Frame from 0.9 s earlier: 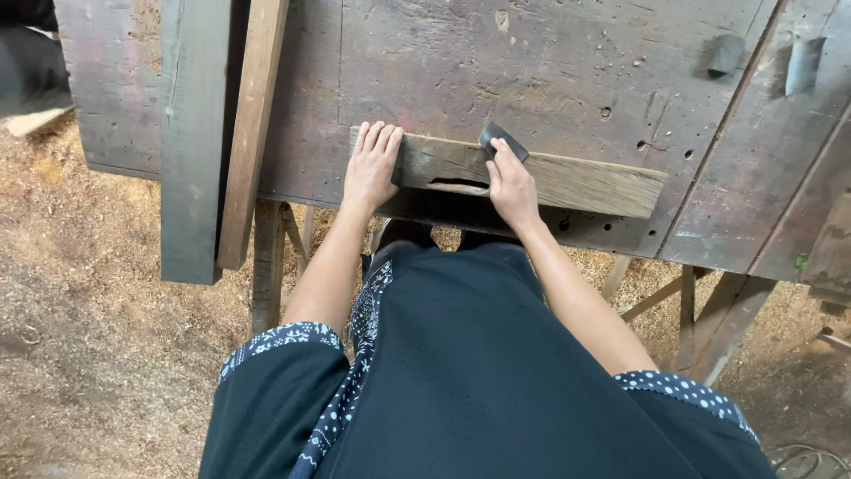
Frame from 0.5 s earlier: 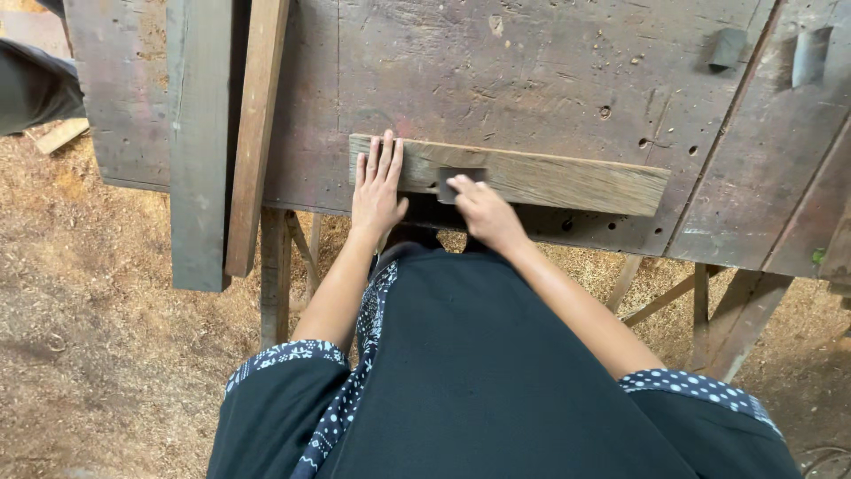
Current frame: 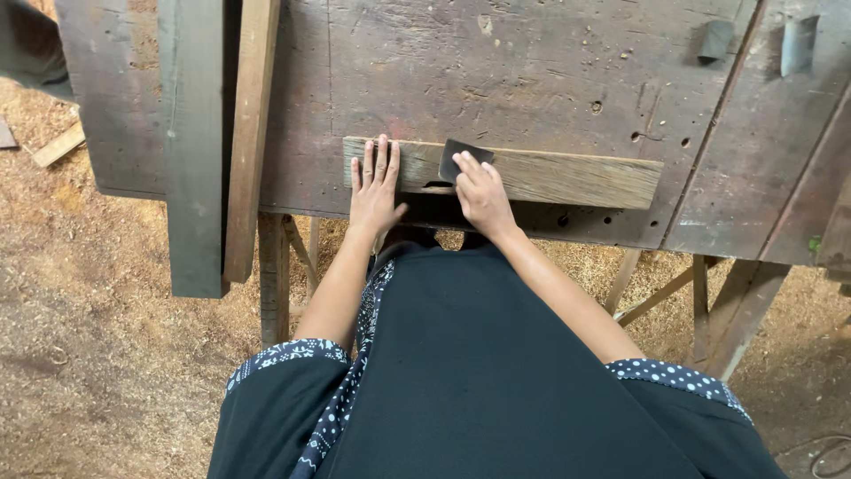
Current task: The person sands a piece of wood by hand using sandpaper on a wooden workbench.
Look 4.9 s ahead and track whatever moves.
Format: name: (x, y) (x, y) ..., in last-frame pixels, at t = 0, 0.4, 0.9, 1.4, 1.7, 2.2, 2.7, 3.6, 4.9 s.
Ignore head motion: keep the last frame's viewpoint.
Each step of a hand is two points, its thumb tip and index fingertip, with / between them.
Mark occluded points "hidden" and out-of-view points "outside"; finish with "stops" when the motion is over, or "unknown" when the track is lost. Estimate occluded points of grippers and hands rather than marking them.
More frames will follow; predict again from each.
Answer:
dark folded sandpaper: (464, 162) (487, 158) (515, 171) (487, 197) (523, 174) (526, 181) (503, 185) (511, 192) (507, 182)
right hand: (458, 187)/(461, 185) (482, 185)/(484, 182) (496, 193)/(515, 168) (483, 209)/(487, 178) (502, 184)/(520, 155) (502, 186)/(523, 156) (488, 194)/(504, 162) (489, 196)/(505, 166) (484, 194)/(492, 164)

